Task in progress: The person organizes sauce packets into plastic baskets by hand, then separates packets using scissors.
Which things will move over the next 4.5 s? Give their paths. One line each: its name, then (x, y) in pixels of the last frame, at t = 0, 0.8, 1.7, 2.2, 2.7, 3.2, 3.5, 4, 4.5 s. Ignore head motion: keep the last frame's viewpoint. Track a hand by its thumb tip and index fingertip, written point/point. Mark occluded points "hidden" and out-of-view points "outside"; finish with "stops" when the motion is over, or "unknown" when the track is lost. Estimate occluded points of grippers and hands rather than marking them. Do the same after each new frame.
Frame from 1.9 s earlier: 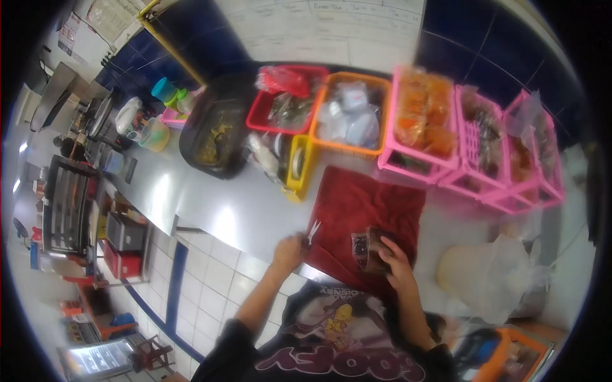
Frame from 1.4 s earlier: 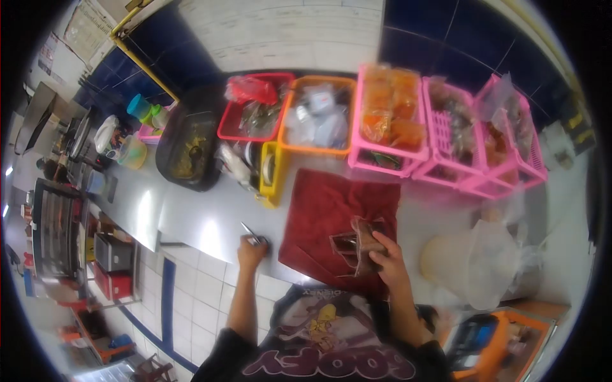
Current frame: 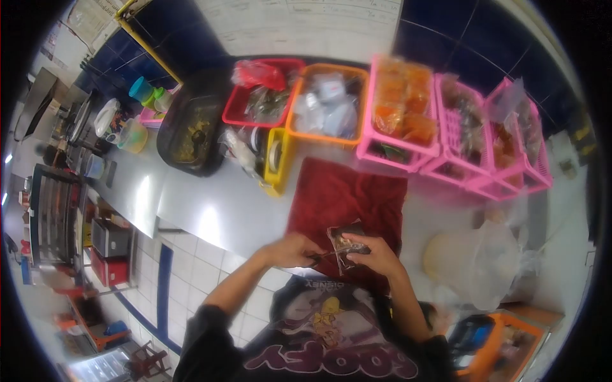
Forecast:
small black-handled scissors: (323, 255) (322, 254) (329, 255) (329, 258) (338, 259) (336, 247) (339, 250) (328, 207) (326, 195)
strip of dark sauce packets: (349, 246) (349, 246) (346, 249) (347, 250) (348, 252) (345, 243) (353, 256) (350, 220) (352, 222)
left hand: (312, 263)/(326, 254) (310, 262)/(327, 252) (320, 264)/(337, 256) (322, 269)/(338, 261) (328, 268)/(340, 265) (330, 257)/(346, 250) (331, 261)/(345, 252) (326, 215)/(330, 201) (335, 199)/(329, 187)
right hand: (350, 258)/(344, 234) (349, 259)/(344, 235) (347, 264)/(342, 237) (348, 264)/(342, 233) (347, 269)/(337, 240) (341, 261)/(334, 227) (342, 265)/(335, 228) (346, 234)/(347, 209) (356, 232)/(368, 198)

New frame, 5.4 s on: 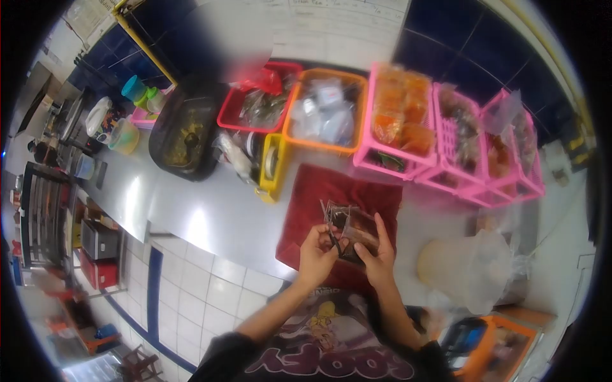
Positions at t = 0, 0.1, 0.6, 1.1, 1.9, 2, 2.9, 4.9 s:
small black-handled scissors: (331, 234) (335, 237) (314, 262) (321, 263) (316, 267) (316, 267) (321, 275) hidden
strip of dark sauce packets: (360, 236) (360, 237) (358, 251) (356, 258) (351, 260) (351, 260) (346, 268) hidden
left hand: (343, 241)/(332, 227) (346, 244)/(337, 229) (305, 273)/(325, 256) (305, 271)/(326, 262) (301, 275)/(320, 267) (300, 275)/(319, 268) (309, 282)/(328, 279) unknown
right hand: (357, 245)/(374, 214) (357, 247)/(372, 217) (359, 264)/(356, 234) (357, 270)/(351, 240) (354, 274)/(348, 240) (354, 274)/(347, 240) (350, 286)/(344, 245) unknown

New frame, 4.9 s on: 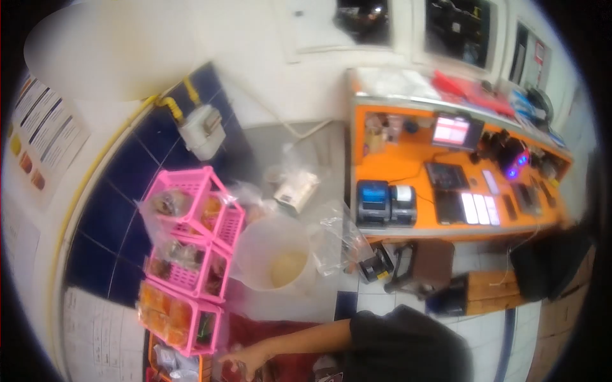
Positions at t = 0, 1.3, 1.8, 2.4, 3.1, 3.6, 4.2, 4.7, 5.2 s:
strip of dark sauce packets: hidden (267, 376) (256, 365) (251, 365) (280, 343) (282, 343) (288, 337) (292, 354) (298, 365)

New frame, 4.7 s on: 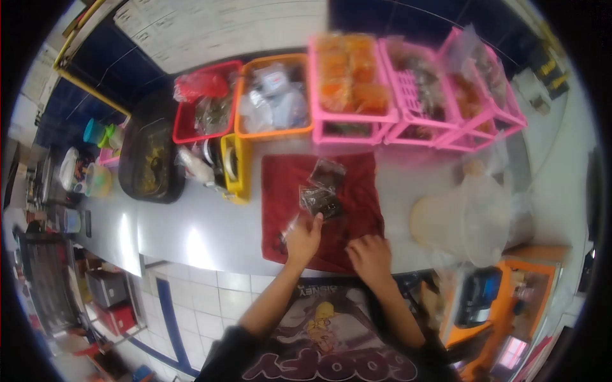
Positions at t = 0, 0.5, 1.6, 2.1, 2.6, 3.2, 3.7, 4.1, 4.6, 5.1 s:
strip of dark sauce packets: (361, 254) (339, 255) (339, 253) (325, 247) stops
dark sauce packet: (323, 203) (323, 203) (323, 203) (321, 205) (333, 184) (334, 195) (329, 201) (289, 207) stops
dark sauce packet: (327, 175) (327, 175) (327, 175) (327, 175) (327, 175) (327, 175) (327, 175) (322, 176) (324, 174) (340, 167)
left hand: (320, 219)/(311, 222) (325, 254)/(323, 252) (319, 260)/(328, 252) (304, 258)/(311, 244) (300, 256)/(306, 245) (308, 256)/(312, 246) (323, 254)/(321, 247) (320, 253)/(319, 247) (316, 251)/(314, 247) (315, 250)/(315, 247)
right hand: (353, 247)/(358, 245) (354, 263)/(366, 255) (362, 253)/(367, 239) (334, 217)/(331, 210) (341, 181)/(337, 179) (336, 187)/(336, 185) (326, 209)/(327, 193) (311, 183)/(313, 169) (327, 181)/(337, 173) (336, 162)/(342, 163)

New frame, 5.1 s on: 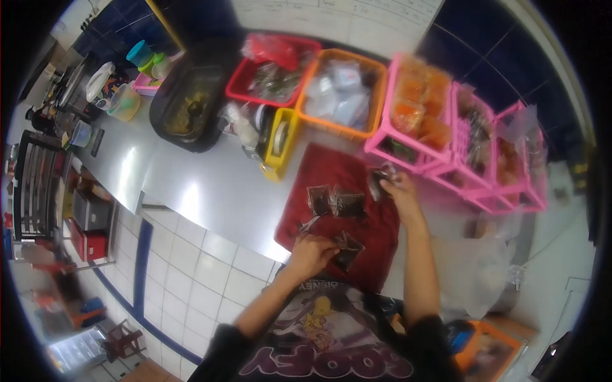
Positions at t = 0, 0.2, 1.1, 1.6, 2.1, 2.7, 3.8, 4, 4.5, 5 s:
small black-handled scissors: (306, 226) (306, 226) (306, 226) (306, 226) (306, 226) (306, 226) (306, 226) (308, 226) (302, 233) (346, 213)
strip of dark sauce packets: (345, 250) (346, 250) (345, 250) (345, 249) (344, 249) (343, 249) (360, 236) (362, 236) (363, 235) (363, 229)
dark sauce packet: (382, 181) (336, 173) (330, 166) stops
dark sauce packet: (350, 204) (350, 204) (367, 201) (366, 203) (349, 198) (344, 186) (321, 183) stops
left hand: (335, 251)/(335, 248) (334, 251)/(334, 248) (332, 252)/(334, 249) (333, 252)/(333, 251) (328, 251)/(329, 249) (329, 251)/(330, 249) (302, 236)/(300, 225) (303, 235)/(301, 229) (297, 243)/(297, 230) (336, 218)/(342, 206)
right hand: (384, 176)/(388, 179) (353, 178)/(358, 174) (371, 203)/(369, 193) (370, 197)/(369, 194) (349, 205)/(354, 192) (357, 187)/(361, 181) (379, 234)/(379, 232) (380, 247)/(381, 245) (385, 221)/(386, 219) (388, 201)/(388, 200)

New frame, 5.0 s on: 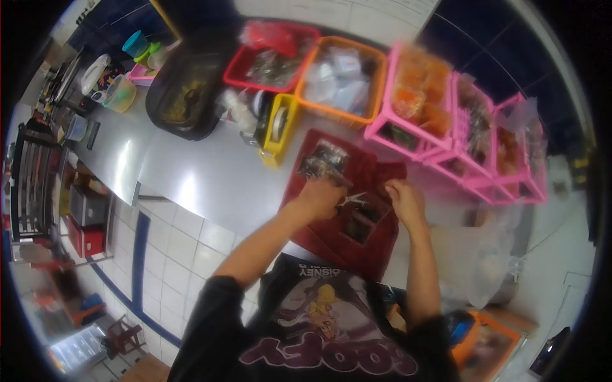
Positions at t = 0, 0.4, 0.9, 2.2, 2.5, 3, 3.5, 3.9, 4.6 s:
small black-handled scissors: (346, 201) (355, 184) (360, 185) (379, 188) (383, 188) (384, 190) stops
strip of dark sauce packets: (364, 216) (371, 212) (374, 212) (387, 207) (389, 207) (391, 207) stops
left hand: (337, 205)/(343, 192) (340, 189)/(350, 182) (348, 187)/(359, 184) (372, 190)/(379, 187) (377, 189)/(385, 188) (377, 190)/(385, 189) (377, 188)/(389, 189) stops
right hand: (389, 188)/(389, 187) (391, 184)/(388, 182) (392, 183)/(388, 180) (404, 178)/(401, 176) stops

